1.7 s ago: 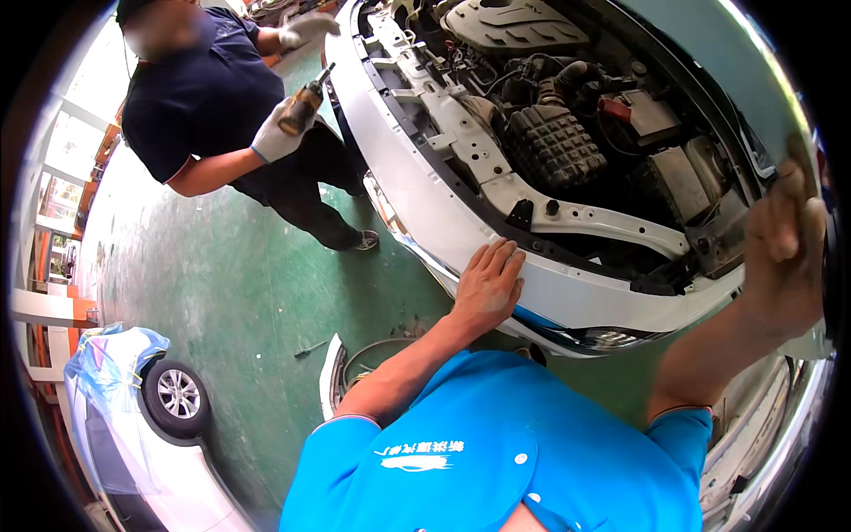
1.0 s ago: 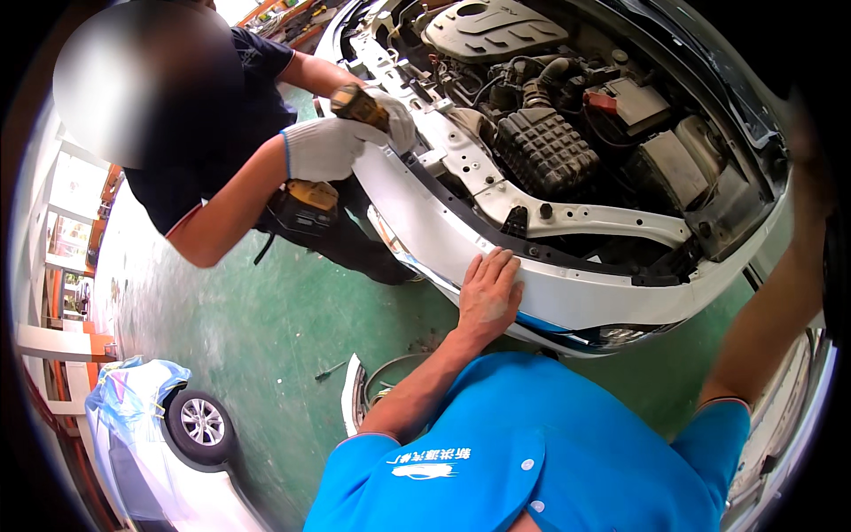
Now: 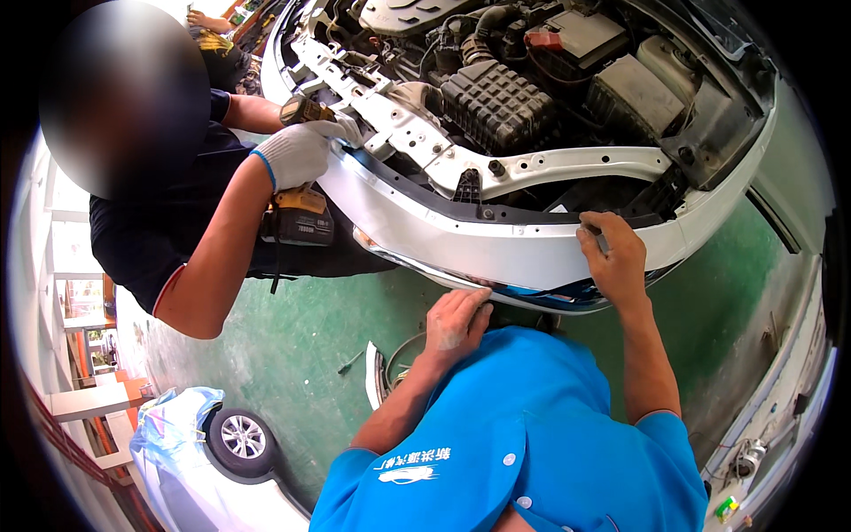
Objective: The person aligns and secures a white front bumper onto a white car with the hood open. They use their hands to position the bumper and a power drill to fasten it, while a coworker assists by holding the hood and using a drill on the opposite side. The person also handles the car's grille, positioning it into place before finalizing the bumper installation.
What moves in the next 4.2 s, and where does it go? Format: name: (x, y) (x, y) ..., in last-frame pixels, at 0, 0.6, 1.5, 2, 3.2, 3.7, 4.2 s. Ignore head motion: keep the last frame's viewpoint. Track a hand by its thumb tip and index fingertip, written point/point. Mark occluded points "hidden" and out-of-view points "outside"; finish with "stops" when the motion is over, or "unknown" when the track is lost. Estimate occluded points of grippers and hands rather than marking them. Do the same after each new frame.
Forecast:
left hand: (487, 307)/(486, 290) (436, 346)/(433, 344) (430, 359)/(430, 355) (432, 355)/(433, 351) (438, 355)/(438, 352) stops
right hand: (584, 232)/(586, 219) (614, 236)/(617, 223) (646, 261)/(648, 247) (641, 259)/(645, 245) (638, 257)/(637, 245) stops

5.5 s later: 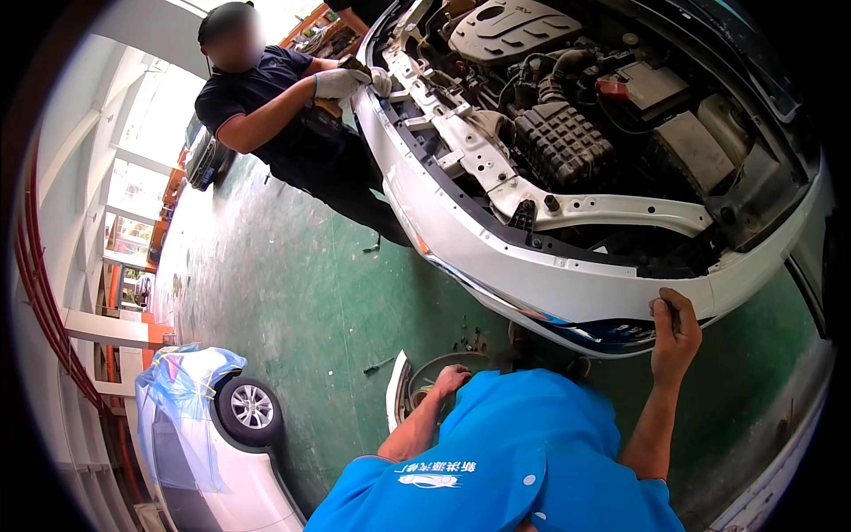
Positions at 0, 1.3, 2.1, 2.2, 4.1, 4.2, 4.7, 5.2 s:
left hand: (470, 374)/(469, 372) (468, 375)/(468, 371) (460, 366)/(450, 352) (460, 364)/(450, 348) (533, 274)/(527, 256) (534, 274)/(527, 255) (537, 263)/(533, 261) (540, 258)/(532, 265)
right hand: (662, 304)/(661, 293) (658, 302)/(658, 290) (657, 302)/(658, 291) (655, 303)/(657, 291) (566, 287)/(569, 266) (565, 287)/(568, 266) (550, 277)/(552, 261) (555, 275)/(556, 263)

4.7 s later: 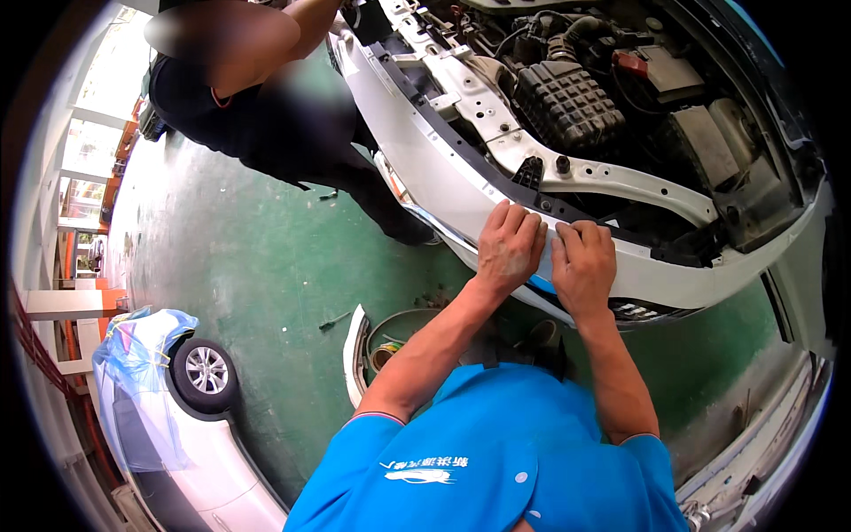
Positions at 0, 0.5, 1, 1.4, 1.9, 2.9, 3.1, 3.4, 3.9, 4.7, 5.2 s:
white front bumper: (459, 199) (461, 196) (449, 191) (447, 192) (451, 192) (477, 213) stops
left hand: (541, 226)/(537, 223) (546, 221)/(537, 228) (535, 208)/(530, 197) (531, 211)/(524, 208) (533, 204)/(524, 207) (503, 262)/(502, 246) (473, 304)/(471, 296) (432, 362)/(430, 356) (451, 317)/(449, 322) (455, 333)/(453, 334) (464, 332)/(461, 333)
right hand: (555, 243)/(560, 226) (561, 241)/(565, 230) (549, 235)/(552, 214) (535, 231)/(539, 207) (537, 231)/(541, 206) (622, 249)/(632, 228) (652, 274)/(658, 254) (637, 309)/(636, 291) (593, 344)/(591, 323) (585, 331)/(584, 312) (558, 190)/(561, 189)

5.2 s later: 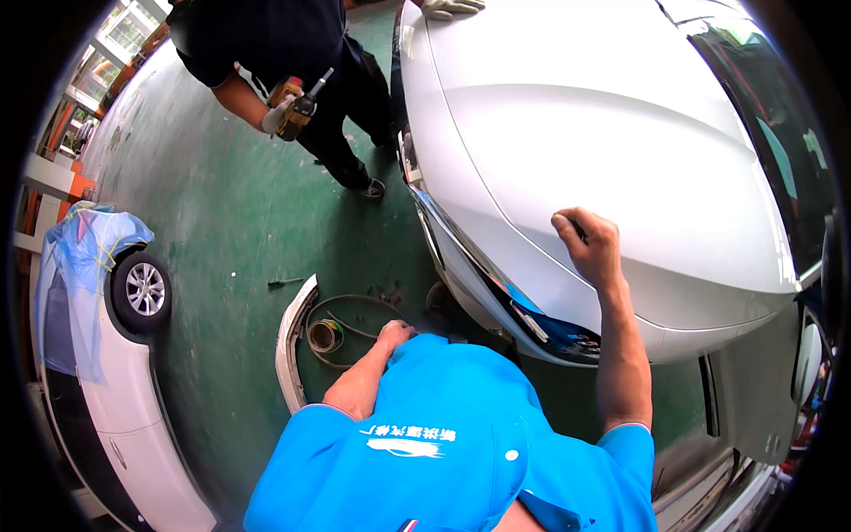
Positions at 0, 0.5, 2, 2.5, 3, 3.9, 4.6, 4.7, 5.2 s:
left hand: (413, 329)/(409, 330) (414, 328)/(412, 330) (433, 298)/(430, 301) (435, 299)/(431, 302) (428, 284)/(425, 284) (408, 279)/(405, 282) (459, 240)/(469, 222) (472, 243)/(482, 215) (487, 248)/(497, 211)
right hand: (557, 218)/(558, 218) (556, 210)/(557, 212) (539, 300)/(540, 297) (521, 278)/(525, 277) (514, 272)/(519, 272) (490, 273)/(498, 271) (504, 324)/(512, 309) (509, 333)/(516, 320) (529, 346)/(533, 337)

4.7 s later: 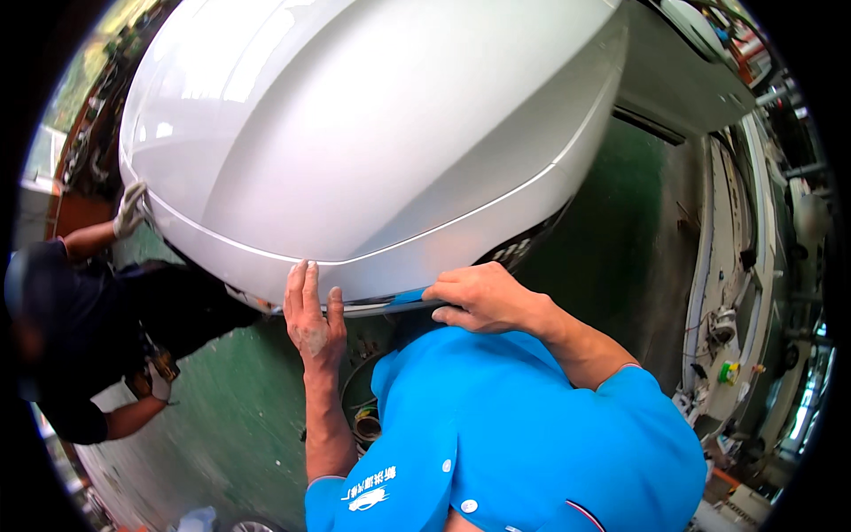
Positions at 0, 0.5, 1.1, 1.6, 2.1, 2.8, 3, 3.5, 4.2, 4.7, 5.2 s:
white front bumper: (352, 282) (352, 282) (352, 282) (352, 282) (352, 282) (352, 282) (352, 282) (352, 282) (320, 271) (325, 270) (323, 261)
white car hood: (366, 106) (366, 106) (366, 106) (366, 106) (366, 106) (366, 106) (350, 9) outside hidden hidden hidden
left hand: (336, 290)/(315, 265) (352, 274)/(321, 245) (356, 250)/(324, 228) (352, 246)/(323, 224) (353, 245)/(323, 225) (326, 232)/(307, 212) (336, 248)/(321, 228) (353, 245)/(341, 231) (353, 249)/(348, 249) (350, 249)/(347, 249) (350, 238)/(342, 251)
right hand: (442, 316)/(434, 299) (468, 304)/(464, 292) (460, 276)/(449, 260) (446, 265)/(434, 250) (442, 262)/(432, 248) (423, 128)/(402, 121) (450, 74)/(422, 70) outside (377, 218)/(388, 202) (380, 216)/(390, 204) (366, 208)/(382, 212)

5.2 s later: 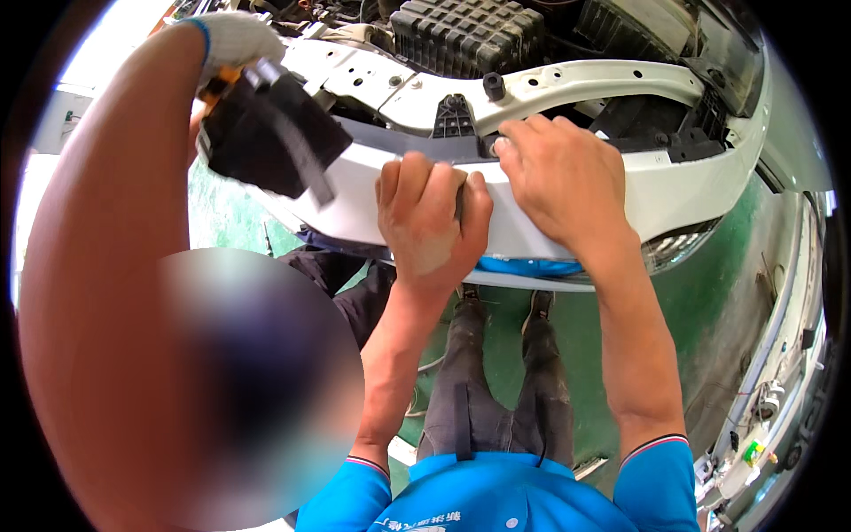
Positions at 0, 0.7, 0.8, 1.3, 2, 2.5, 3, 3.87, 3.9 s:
white front bumper: (412, 206) (412, 208) (410, 203) (395, 208) (495, 217) (464, 215) (432, 211) (421, 194) (417, 195)
left hand: (473, 179)/(459, 194) (463, 181)/(455, 190) (459, 177)/(452, 184) (459, 182)/(451, 193) (463, 188)/(451, 187) (449, 200)/(442, 195) (442, 194)/(440, 187) (435, 197)/(443, 183) (436, 197)/(445, 182)
right hand: (507, 142)/(525, 156) (507, 148)/(518, 156) (499, 143)/(514, 150) (502, 155)/(510, 157) (505, 153)/(524, 153) (473, 203)/(516, 158) (466, 203)/(503, 154) (476, 218)/(511, 152) (482, 219)/(515, 149)

